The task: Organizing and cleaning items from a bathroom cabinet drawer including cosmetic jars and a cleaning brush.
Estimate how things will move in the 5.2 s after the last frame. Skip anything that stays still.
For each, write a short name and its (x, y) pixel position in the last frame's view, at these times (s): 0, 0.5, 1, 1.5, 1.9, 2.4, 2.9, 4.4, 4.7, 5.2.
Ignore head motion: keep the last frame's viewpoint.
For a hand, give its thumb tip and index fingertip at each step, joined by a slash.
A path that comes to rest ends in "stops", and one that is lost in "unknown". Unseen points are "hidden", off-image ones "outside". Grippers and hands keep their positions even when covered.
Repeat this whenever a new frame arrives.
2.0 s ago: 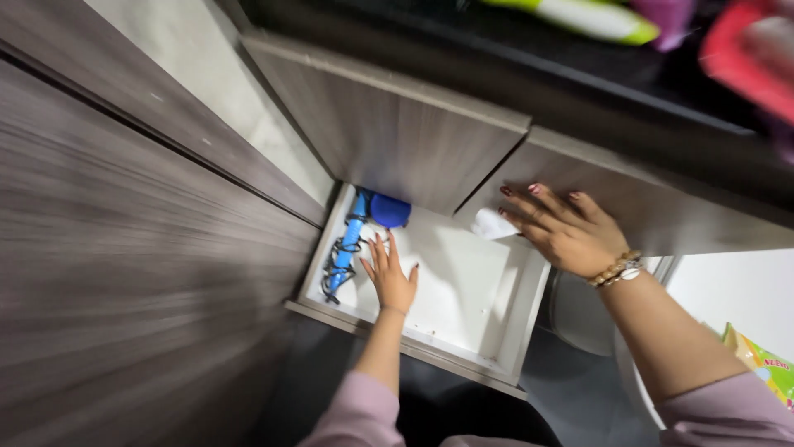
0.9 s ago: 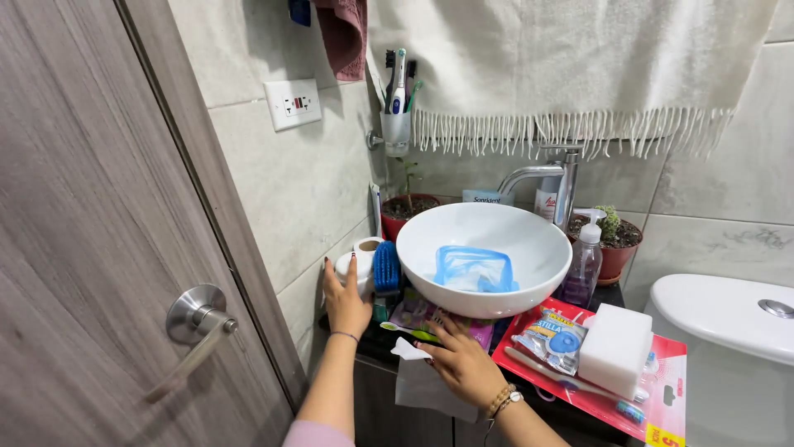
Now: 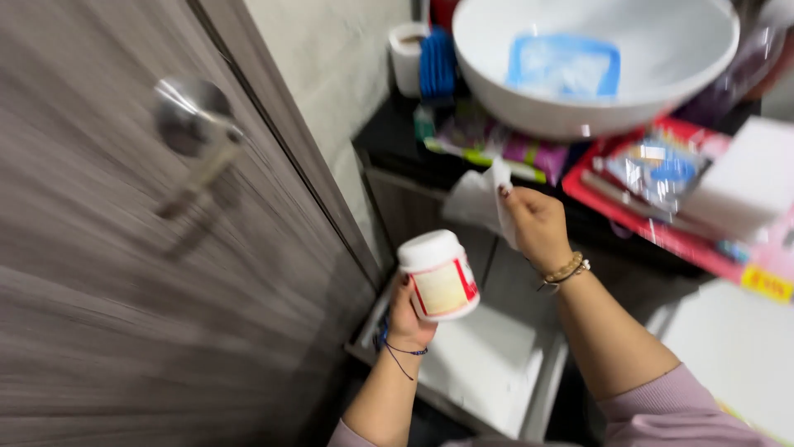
white cosmetic jar with red label: (438, 276) (476, 411) outside outside outside outside outside outside outside outside
white cleaning wipe: (481, 201) (479, 404) outside outside outside outside outside outside outside outside
left hand: (402, 272)/(414, 246) (485, 425)/(417, 329) outside/(470, 431) outside outside outside outside outside outside outside
right hand: (502, 207)/(498, 212) (489, 415)/(477, 370) outside outside/(566, 445) outside outside outside outside outside outside

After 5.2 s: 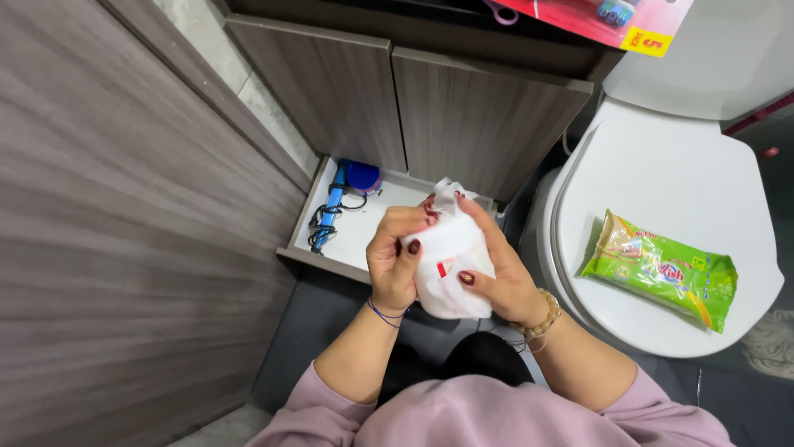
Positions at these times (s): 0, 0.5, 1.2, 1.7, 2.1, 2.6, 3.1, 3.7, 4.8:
white cosmetic jar with red label: (449, 263) (458, 200) (411, 161) (413, 158) (378, 139) (437, 182) (427, 189) (411, 159) (398, 148)
white cleaning wipe: (454, 248) (470, 166) (434, 129) (432, 166) (409, 148) (413, 138) (429, 148) (417, 143) (423, 125)
left hand: (415, 237)/(423, 223) (419, 216)/(414, 185) (406, 173)/(387, 116) (424, 187)/(384, 108) (391, 160)/(358, 103) (446, 219)/(420, 162) (437, 228)/(409, 170) (410, 180)/(339, 109) (412, 167)/(343, 99)
right hand: (465, 279)/(460, 204) (488, 188)/(477, 141) (438, 132)/(412, 103) (428, 151)/(408, 121) (416, 175)/(415, 117) (441, 137)/(407, 148) (424, 183)/(417, 170) (425, 164)/(412, 111) (426, 121)/(407, 106)

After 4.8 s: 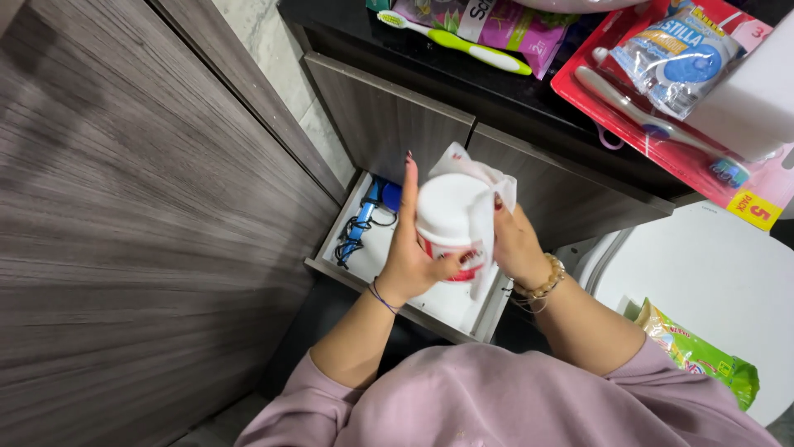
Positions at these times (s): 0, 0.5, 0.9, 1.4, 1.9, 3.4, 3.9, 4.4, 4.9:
white cosmetic jar with red label: (452, 226) (455, 254) (456, 230) (450, 235) (442, 221) (424, 236) (422, 233) (457, 255) (444, 275)
white cleaning wipe: (481, 205) (455, 232) (463, 229) (472, 193) (479, 185) (427, 219) (436, 204) (469, 218) (470, 310)
left hand: (465, 256)/(403, 163) (476, 274)/(388, 179) (481, 256)/(402, 177) (404, 206)/(461, 207) (402, 203)/(448, 200) (384, 209)/(426, 193) (421, 278)/(406, 201) (486, 322)/(475, 255) (455, 304)/(464, 287)
right hand: (489, 209)/(466, 174) (459, 251)/(440, 223) (458, 238)/(449, 198) (488, 206)/(470, 182) (507, 209)/(472, 179) (441, 246)/(416, 226) (428, 245)/(423, 200) (482, 219)/(455, 214) (447, 247)/(432, 262)

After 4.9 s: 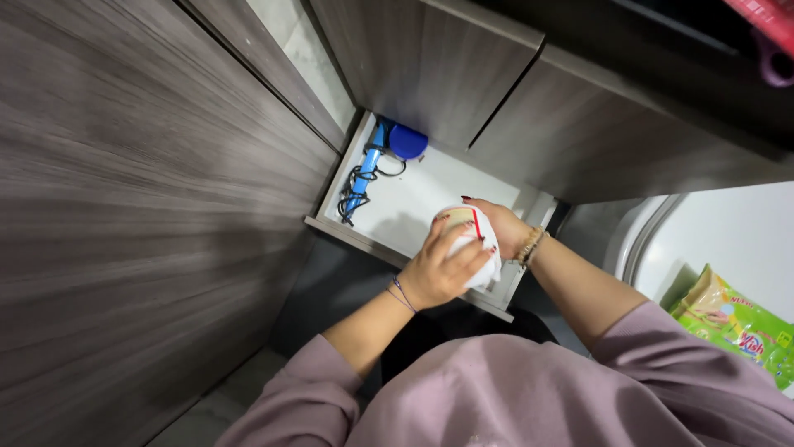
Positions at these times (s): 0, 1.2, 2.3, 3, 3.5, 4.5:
white cosmetic jar with red label: (469, 242) (394, 168) (406, 199) stops
white cleaning wipe: (489, 271) (505, 110) (570, 23) outside outside (485, 122)
black scrub brush with blue bristles: hidden hidden outside outside outside (440, 114)
left hand: (477, 270)/(490, 253) (415, 189)/(384, 147) (441, 113)/(431, 93) outside outside (448, 151)/(395, 100)
right hand: (465, 202)/(447, 218) (507, 123)/(505, 97) (561, 32)/(549, 9) outside outside (497, 127)/(493, 99)

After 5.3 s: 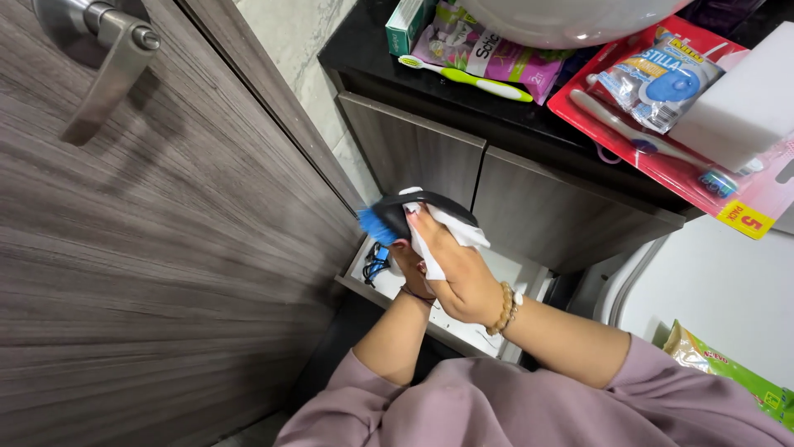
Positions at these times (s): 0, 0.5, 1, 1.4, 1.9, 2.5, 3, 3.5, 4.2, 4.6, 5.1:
white cleaning wipe: (442, 236) (435, 238) (441, 245) (442, 246) (434, 232) (440, 228) (499, 223) (465, 199) (471, 229) (474, 235) (477, 221)
black scrub brush with blue bristles: (412, 217) (404, 233) (396, 222) (407, 222) (417, 232) (401, 213) (437, 228) (454, 233) (469, 244) (467, 245) (473, 241)
left hand: (395, 242)/(409, 210) (387, 243)/(382, 204) (382, 242)/(386, 208) (375, 236)/(391, 199) (371, 228)/(405, 201) (372, 219)/(393, 193) (407, 216)/(427, 196) (425, 211)/(457, 207) (445, 214)/(470, 221) (450, 214)/(472, 221) (456, 213)/(478, 215)
right hand: (431, 266)/(419, 216) (427, 281)/(416, 225) (431, 287)/(421, 230) (434, 289)/(423, 229) (436, 278)/(421, 225) (469, 248)/(457, 193) (529, 177)/(504, 184) (490, 257)/(472, 247) (502, 277)/(458, 267) (504, 276)/(463, 265) (501, 268)/(463, 249)

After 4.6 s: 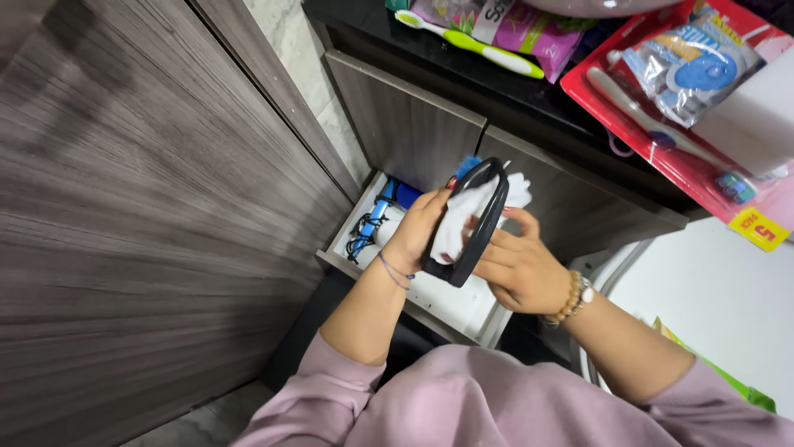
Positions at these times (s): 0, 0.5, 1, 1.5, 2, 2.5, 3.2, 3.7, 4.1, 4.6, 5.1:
white cleaning wipe: (475, 211) (481, 196) (468, 195) (466, 193) (531, 174) (492, 184) (498, 193) (497, 198) (465, 211) (442, 153) (448, 222)
black scrub brush with blue bristles: (466, 221) (472, 217) (436, 191) (446, 200) (470, 212) (472, 213) (470, 204) (469, 205) (420, 181) stops
left hand: (451, 187)/(473, 196) (457, 186)/(480, 190) (416, 169)/(444, 160) (414, 182)/(445, 169) (449, 203)/(454, 185) (464, 211)/(457, 187) (451, 198)/(449, 180) (453, 203)/(445, 182) (403, 188)/(405, 168) (424, 202)/(404, 177) (391, 196)/(390, 180)
right hand: (502, 255)/(462, 242) (501, 247)/(463, 225) (483, 266)/(457, 216) (494, 270)/(461, 218) (554, 190)/(541, 150) (475, 191)/(473, 171) (516, 179)/(505, 141) (501, 188)/(493, 174) (473, 218)/(470, 202) (467, 212)/(462, 178) (463, 266)/(443, 242)

